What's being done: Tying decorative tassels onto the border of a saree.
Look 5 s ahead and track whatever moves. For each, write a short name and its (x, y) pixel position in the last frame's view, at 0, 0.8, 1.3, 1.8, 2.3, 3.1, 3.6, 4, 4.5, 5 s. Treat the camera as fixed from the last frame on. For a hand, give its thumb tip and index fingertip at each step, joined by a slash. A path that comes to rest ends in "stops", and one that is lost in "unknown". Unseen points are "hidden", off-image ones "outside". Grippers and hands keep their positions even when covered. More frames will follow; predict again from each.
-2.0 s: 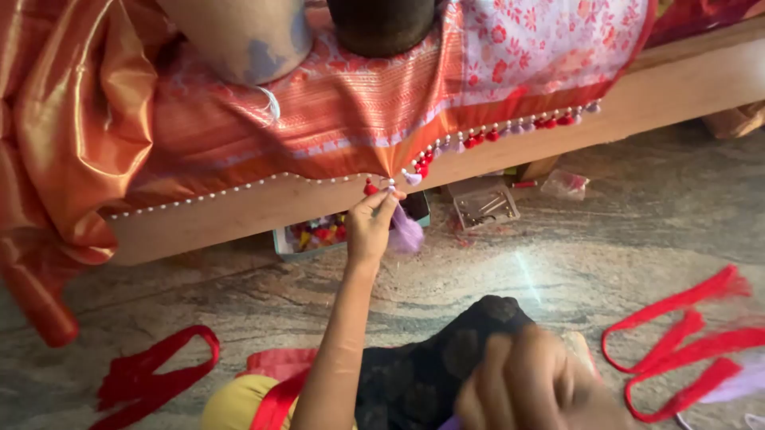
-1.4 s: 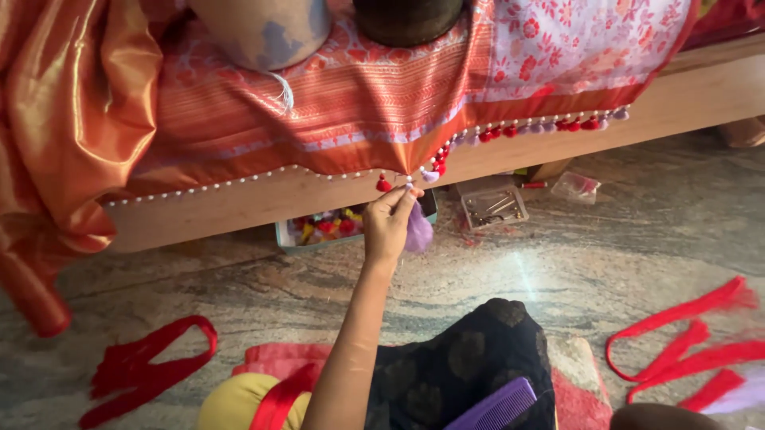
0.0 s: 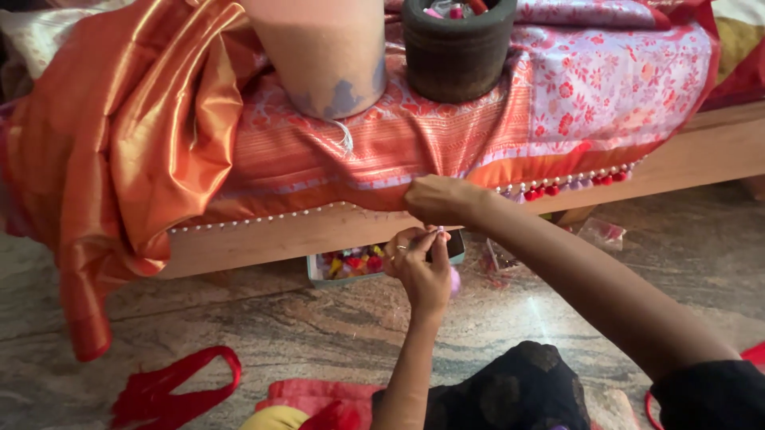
right hand: (425, 215)/(433, 212) (459, 221)/(450, 214) (451, 233)/(444, 228) (431, 222)/(431, 221) (446, 240)/(444, 231) (463, 222)/(461, 226) (453, 228)/(447, 227) (456, 231)/(452, 231) (447, 233)/(448, 220) (451, 236)/(452, 231)

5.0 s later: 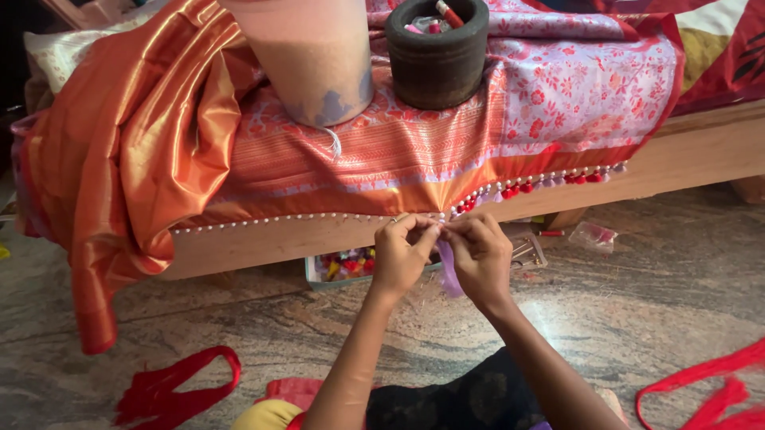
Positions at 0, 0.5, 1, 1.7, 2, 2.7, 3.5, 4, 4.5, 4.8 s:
lavender thread bunch: (448, 265) (446, 265) (457, 265) (464, 251) (454, 259) (458, 248) (459, 243) (412, 263) (435, 265) (418, 261)
large black scissors: hidden hidden hidden hidden hidden hidden hidden (489, 313) (476, 296) (479, 298)
left hand: (437, 226)/(435, 228) (441, 218)/(438, 218) (445, 220)/(441, 217) (444, 216)/(443, 215) (433, 211)/(438, 216) (419, 209)/(432, 211) (429, 210)/(422, 215) (401, 225)/(406, 227) (402, 230)/(403, 235) (405, 230)/(405, 234)
right hand: (449, 230)/(450, 225) (453, 238)/(454, 236) (457, 220)/(460, 211) (464, 219)/(461, 218) (478, 206)/(476, 206) (467, 235)/(469, 230) outside (521, 352)/(529, 378) (502, 318)/(513, 345) (493, 329)/(506, 347)

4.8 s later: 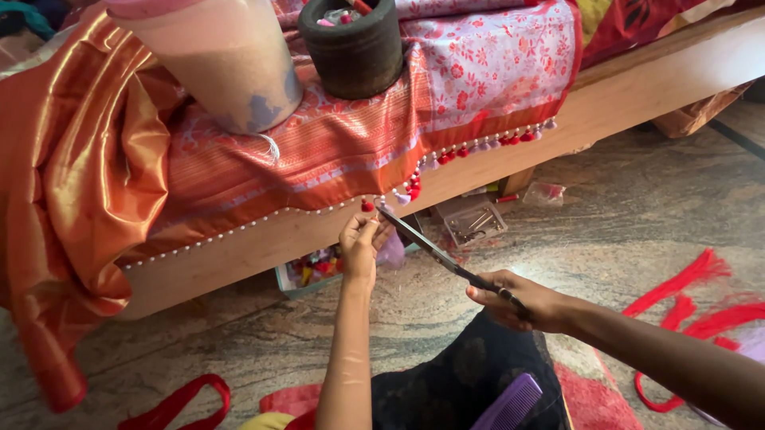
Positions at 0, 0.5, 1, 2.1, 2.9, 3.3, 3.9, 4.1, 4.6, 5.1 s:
lavender thread bunch: (391, 245) (411, 224) (406, 258) (408, 258) (412, 275) (411, 282) (320, 280) hidden hidden hidden
large black scissors: (452, 264) (489, 251) (504, 243) (455, 224) (516, 287) hidden hidden hidden hidden hidden
orange and lilac silk saree: (294, 156) (294, 156) (294, 156) (294, 156) (294, 156) (294, 156) (294, 156) (294, 156) (295, 176) (297, 171)
left hand: (373, 219)/(374, 222) (393, 212)/(394, 201) (398, 221)/(408, 224) (399, 227)/(410, 228) (394, 245)/(403, 244) (399, 254)/(412, 249) (327, 276)/(328, 275) (320, 284)/(312, 291) (385, 224)/(391, 221) (413, 216)/(419, 213)
right hand: (469, 288)/(484, 303) (515, 278)/(535, 291) (526, 280)/(553, 268) (483, 263)/(481, 226) (519, 321)/(538, 307) unknown

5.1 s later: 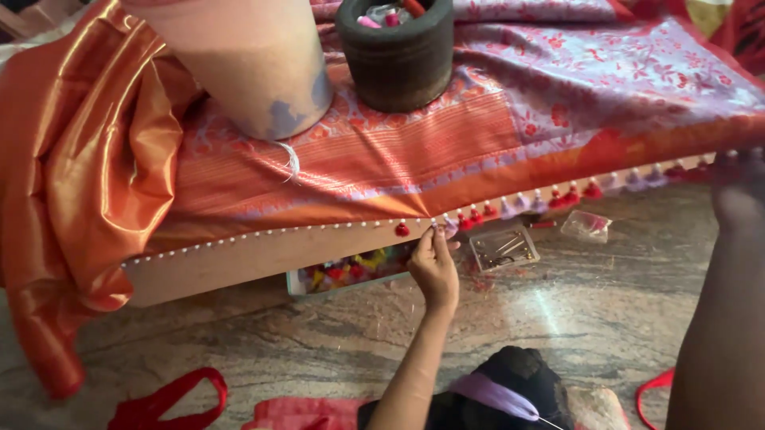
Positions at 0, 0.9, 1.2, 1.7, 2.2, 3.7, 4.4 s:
lavender thread bunch with needle: (496, 395) (496, 395) (496, 395) (496, 395) (496, 395) (506, 343) (420, 255)
orange and lilac silk saree: (320, 173) (340, 181) (338, 179) (338, 181) (345, 179) (328, 171) (282, 182)
left hand: (440, 232)/(447, 229) (408, 225)/(432, 211) (447, 222)/(438, 210) (435, 219)/(438, 215) (467, 222)/(463, 213) (410, 207)/(411, 205) (413, 234)/(416, 233)
right hand: (758, 143)/(744, 126) outside/(757, 130) (760, 141)/(751, 137) (756, 143)/(746, 142) (759, 147)/(750, 145) (506, 323)/(503, 321) (429, 233)/(426, 228)

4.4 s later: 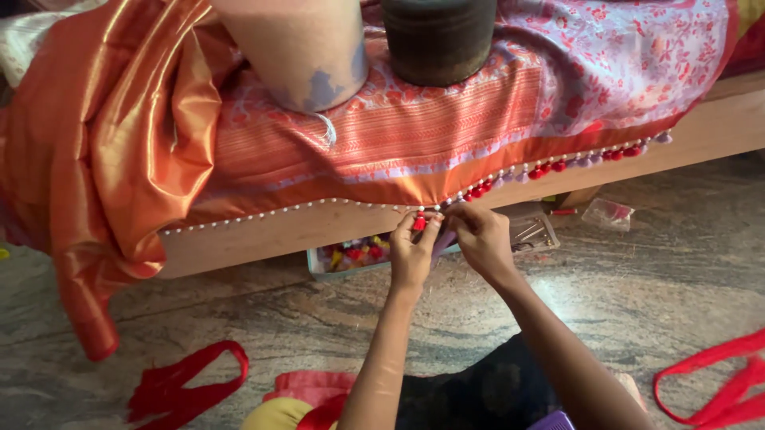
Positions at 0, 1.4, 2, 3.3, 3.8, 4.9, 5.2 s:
lavender thread bunch with needle: (443, 240) (441, 223) (450, 269) (439, 268) (451, 257) (450, 250) (449, 245)
orange and lilac silk saree: (350, 142) (348, 140) (346, 139) (346, 157) (345, 157) (352, 149) (354, 155)
left hand: (437, 219)/(439, 218) (435, 217)/(436, 219) (435, 216)/(436, 212) (435, 209)/(448, 206) (442, 199)/(455, 195) (445, 193)/(462, 196) (441, 199)/(458, 201)
right hand: (453, 218)/(450, 212) (449, 213)/(447, 208) (438, 216)/(436, 212) (442, 194)/(441, 186) (451, 185)/(448, 178) (460, 157)/(453, 153) (453, 141)/(448, 141)

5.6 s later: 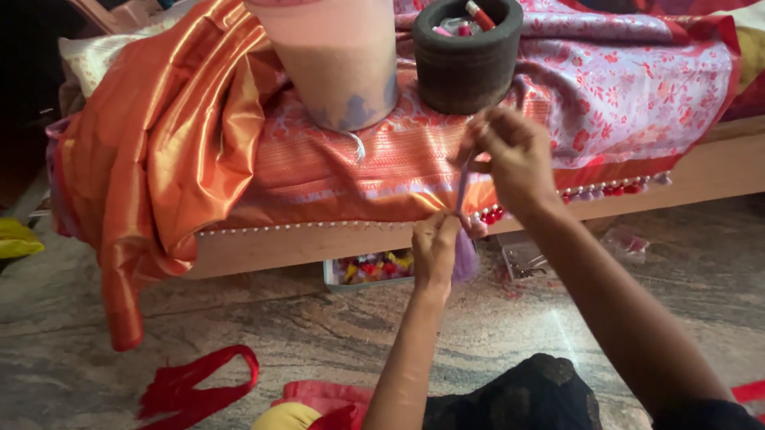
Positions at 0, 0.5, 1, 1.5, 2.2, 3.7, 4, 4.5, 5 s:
lavender thread bunch with needle: (463, 227) (459, 174) (473, 177) (456, 274) (449, 257) (466, 271) (469, 265) (445, 252) hidden
left hand: (454, 216)/(470, 222) (450, 226)/(463, 230) (453, 235)/(453, 220) (446, 234)/(438, 238) (435, 254)/(424, 242) (441, 232)/(455, 232) (445, 236)/(453, 234) (441, 237)/(453, 240) (427, 237)/(432, 233)
right hand: (475, 125)/(469, 129) (491, 42)/(486, 49) (523, 49)/(516, 54) (450, 333)/(450, 341) (451, 232)/(442, 237) (477, 259)/(454, 266) (475, 279)/(461, 285) (467, 229)/(457, 224) (454, 238)/(450, 239)

